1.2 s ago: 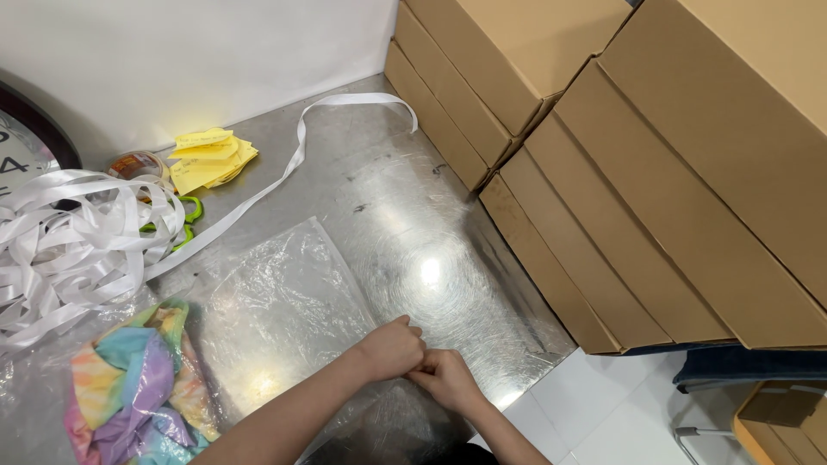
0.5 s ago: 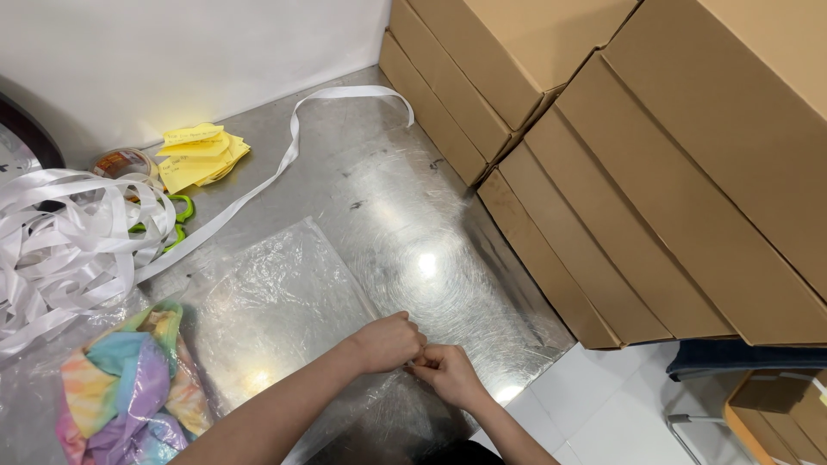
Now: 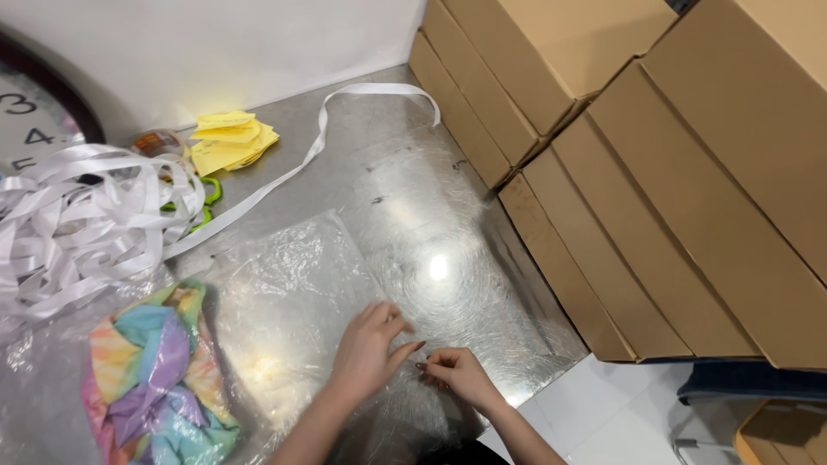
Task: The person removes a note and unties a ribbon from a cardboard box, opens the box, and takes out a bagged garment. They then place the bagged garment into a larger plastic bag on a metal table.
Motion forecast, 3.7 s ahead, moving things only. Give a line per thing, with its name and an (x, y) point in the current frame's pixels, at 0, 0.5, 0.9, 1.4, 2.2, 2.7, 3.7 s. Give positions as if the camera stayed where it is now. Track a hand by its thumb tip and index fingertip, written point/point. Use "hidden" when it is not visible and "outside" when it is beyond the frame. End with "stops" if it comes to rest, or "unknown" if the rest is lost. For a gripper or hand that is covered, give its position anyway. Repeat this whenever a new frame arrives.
large clear plastic zipper bag: (295, 329) (296, 333) (290, 337) (288, 337) (291, 338) (284, 346) (278, 342)
left hand: (418, 345)/(412, 332) (411, 364)/(432, 382) (410, 362)/(422, 372) (411, 364)/(420, 370) (412, 379)/(421, 391) (404, 392)/(410, 405) (340, 360)/(350, 379)
right hand: (422, 366)/(425, 378) (415, 356)/(419, 368) (411, 356)/(412, 370) (407, 359)/(412, 372) (361, 259)/(362, 262) (323, 216)/(335, 232) (363, 312)/(369, 320)

